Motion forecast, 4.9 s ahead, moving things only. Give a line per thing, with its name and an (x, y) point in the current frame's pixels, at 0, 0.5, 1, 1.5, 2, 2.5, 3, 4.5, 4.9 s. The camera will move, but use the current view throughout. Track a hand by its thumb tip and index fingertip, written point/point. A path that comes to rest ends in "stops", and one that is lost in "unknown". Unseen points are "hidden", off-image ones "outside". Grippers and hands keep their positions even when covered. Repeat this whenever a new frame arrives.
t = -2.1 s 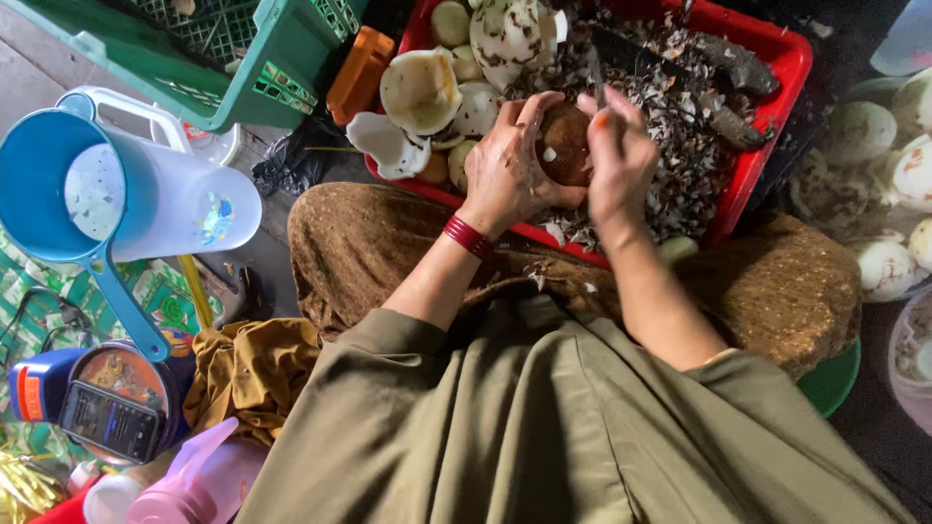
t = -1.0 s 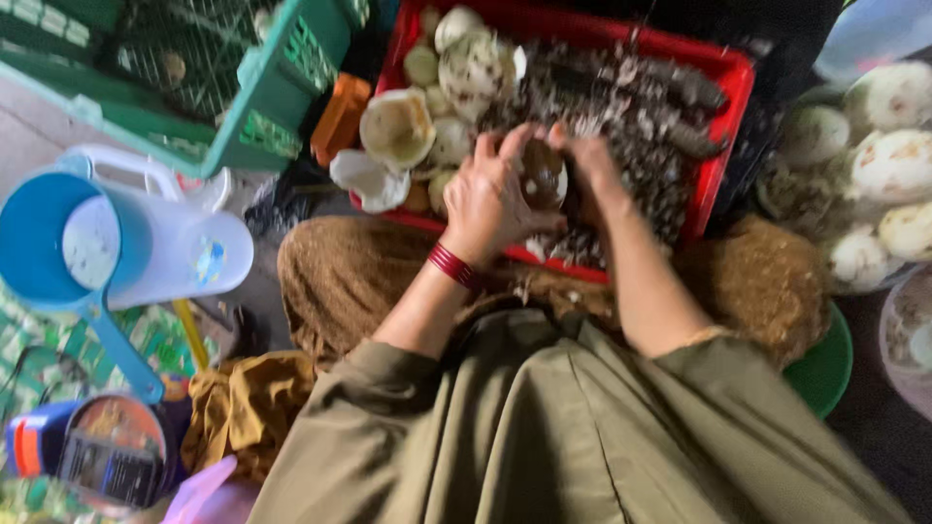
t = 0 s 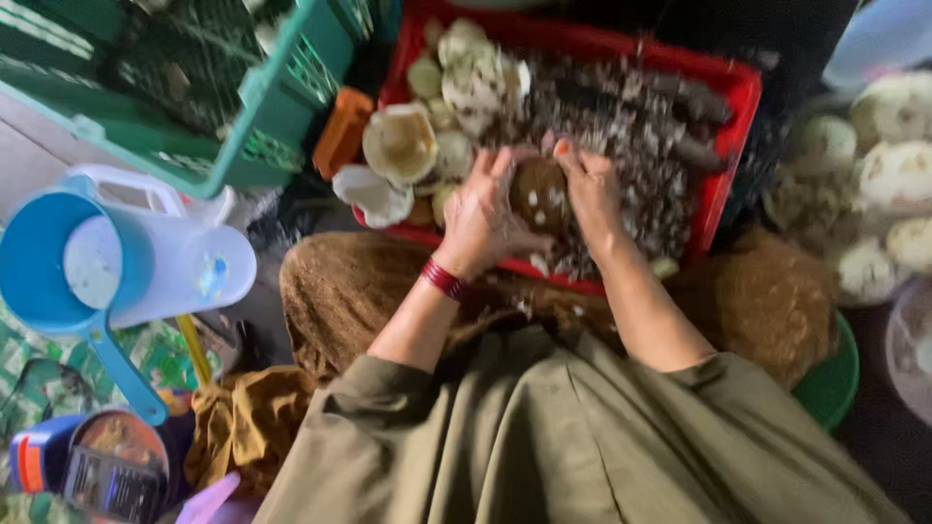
left hand: (546, 244)/(533, 154) (551, 236)/(545, 146) (545, 243)/(532, 158) (551, 239)/(533, 152) (545, 241)/(537, 152) (550, 234)/(529, 153) (548, 235)/(524, 155) (549, 220)/(531, 150) (545, 235)/(534, 155)
right hand: (557, 147)/(548, 145) (567, 136)/(550, 151) (553, 148)/(538, 144) (556, 147)/(544, 139) (561, 152)/(542, 158) (561, 144)/(542, 142) (561, 139)/(542, 140) (535, 163)/(530, 146) (564, 147)/(542, 146)

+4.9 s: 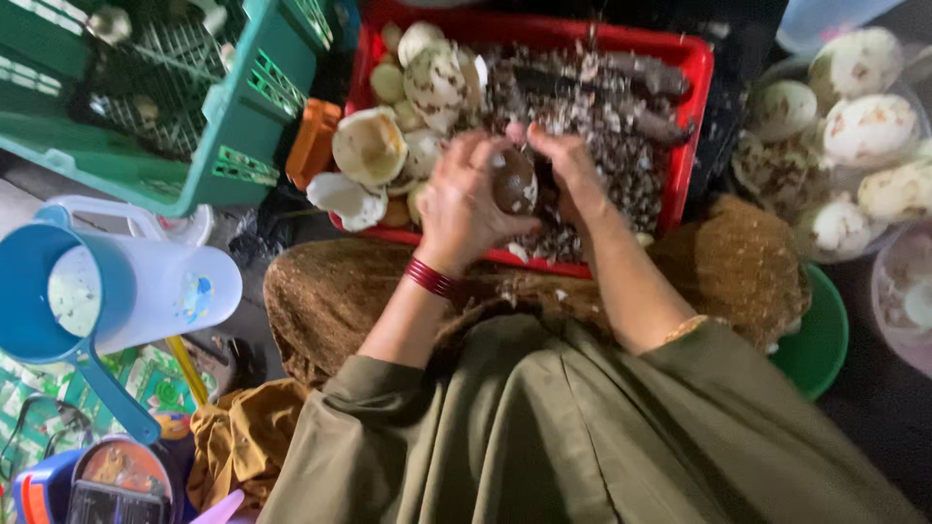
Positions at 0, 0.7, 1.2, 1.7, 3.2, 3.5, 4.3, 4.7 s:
brown-skinned coconut: (505, 180) (498, 178) (506, 179) (505, 182) (495, 173) (488, 200) (500, 191) (499, 189)
peeling knife: hidden hidden (508, 117) (507, 118) (498, 107) (472, 160) (553, 121) (545, 116)
left hand: (522, 222)/(501, 144) (526, 209)/(497, 139) (520, 220)/(497, 141) (521, 226)/(495, 140) (523, 202)/(489, 139) (525, 217)/(483, 150) (524, 236)/(471, 146) (534, 234)/(468, 144)
right hand: (532, 135)/(512, 137) (513, 146)/(507, 139) (513, 140)/(502, 135) (509, 141)/(505, 138) (507, 135)/(496, 129) (503, 154)/(501, 143) (556, 141)/(534, 142) (553, 138)/(533, 145)

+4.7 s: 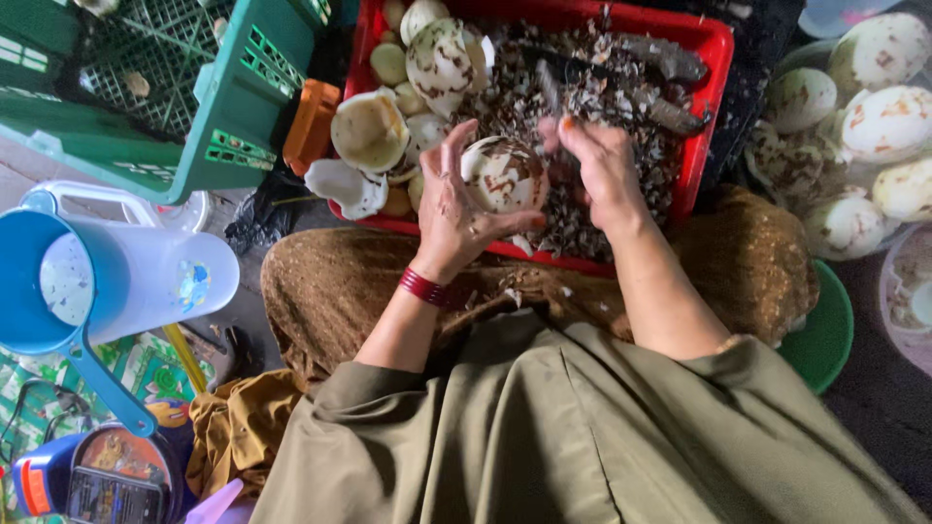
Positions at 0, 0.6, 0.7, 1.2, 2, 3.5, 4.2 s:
peeling knife: (553, 102) (471, 173) (520, 95) (529, 100) (500, 117) (466, 156) (533, 108)
left hand: (539, 226)/(473, 131) (525, 199)/(488, 125) (530, 218)/(496, 131) (536, 208)/(491, 127) (538, 194)/(491, 126) (536, 200)/(483, 129) (534, 203)/(493, 128)
right hand: (562, 126)/(541, 132) (510, 155)/(510, 134) (517, 132)/(508, 121) (544, 121)/(530, 112) (514, 143)/(519, 118) (509, 142)/(509, 134) (549, 133)/(530, 129)

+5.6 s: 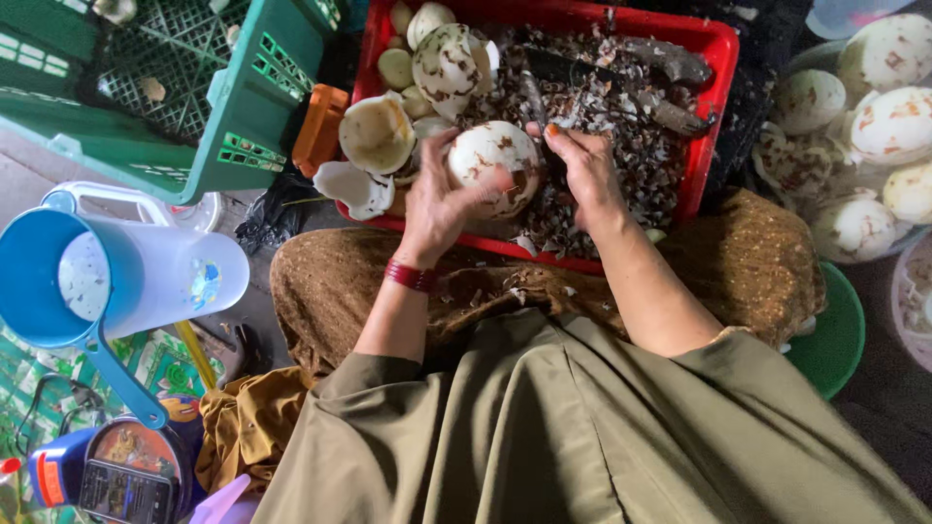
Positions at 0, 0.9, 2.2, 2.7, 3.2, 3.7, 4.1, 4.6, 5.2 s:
partly peeled coconut: hidden hidden hidden (498, 149) (506, 166) (517, 171) (509, 174) (514, 178) (519, 188)
peeling knife: (537, 111) (533, 122) (566, 105) (581, 88) (544, 106) (539, 100) (489, 148) (516, 126) (516, 122)
left hand: (513, 196)/(453, 127) (507, 216)/(526, 147) unknown
right hand: (551, 132)/(532, 129) (550, 137)/(538, 140) (574, 119)/(558, 120) (580, 132)/(562, 105) (555, 132)/(537, 118) (557, 126)/(540, 119) (515, 167)/(515, 153) (538, 144)/(526, 153) (526, 122)/(515, 124)

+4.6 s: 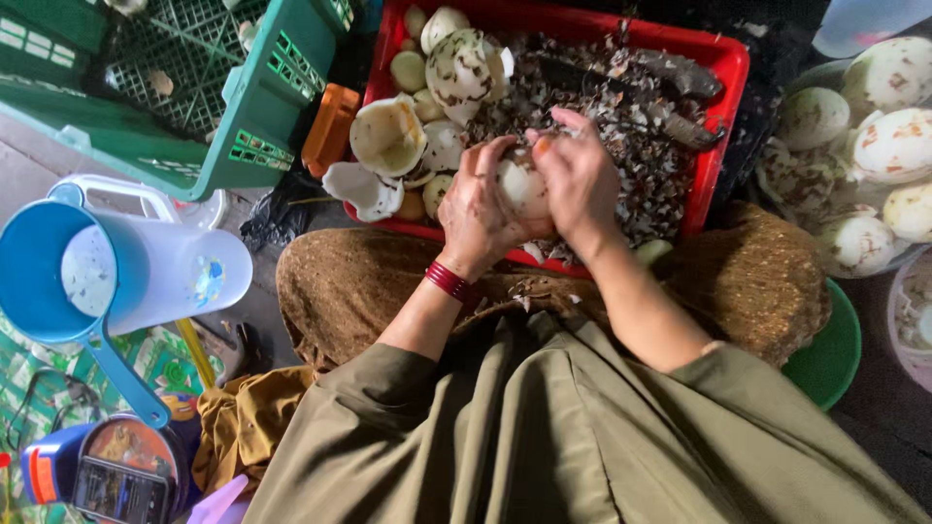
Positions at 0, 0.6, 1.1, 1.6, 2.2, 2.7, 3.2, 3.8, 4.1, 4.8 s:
peeling knife: (524, 132) (525, 129) (524, 127) (523, 124) (512, 133) (504, 141) (521, 114) (518, 125) (526, 124) (543, 119)
right hand: (546, 152)/(533, 160) (535, 130)/(523, 131) (550, 134)/(540, 129) (527, 141)/(516, 129) (550, 172)/(551, 148) (527, 161)/(524, 146) (536, 142)/(528, 145) (532, 132)/(517, 135) (540, 166)/(531, 157) (561, 137)/(543, 136)

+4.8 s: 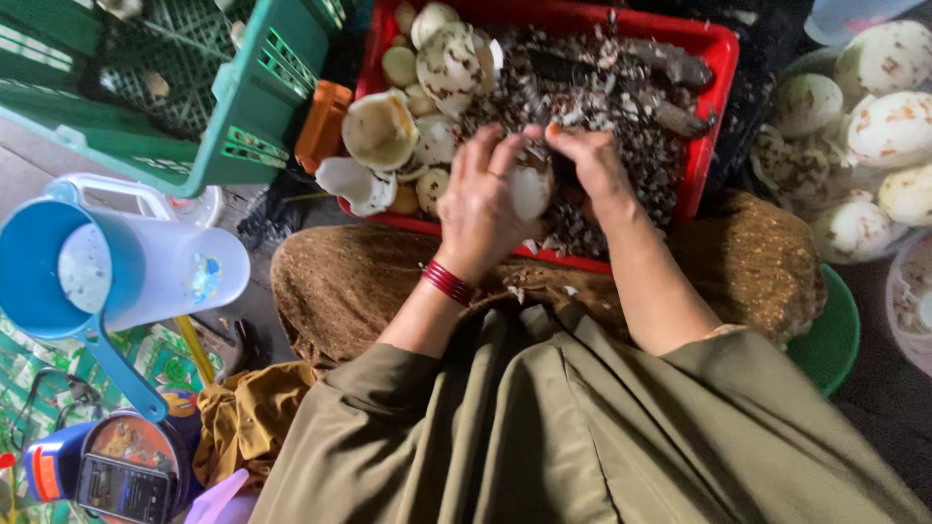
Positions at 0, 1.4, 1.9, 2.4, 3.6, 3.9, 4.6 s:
peeling knife: (536, 111) (510, 112) (506, 100) (534, 99) (504, 93) (548, 92) (515, 106)
left hand: (533, 222)/(517, 128) (540, 224)/(509, 136) (539, 221)/(503, 129) (533, 219)/(514, 127) (530, 205)/(507, 123) (539, 209)/(491, 115) (536, 208)/(509, 126)
right hand: (553, 128)/(536, 127) (523, 120)/(513, 126) (516, 119)/(508, 105) (543, 121)/(527, 121) (524, 137)/(510, 133) (553, 147)/(543, 136) (516, 116)/(502, 114)

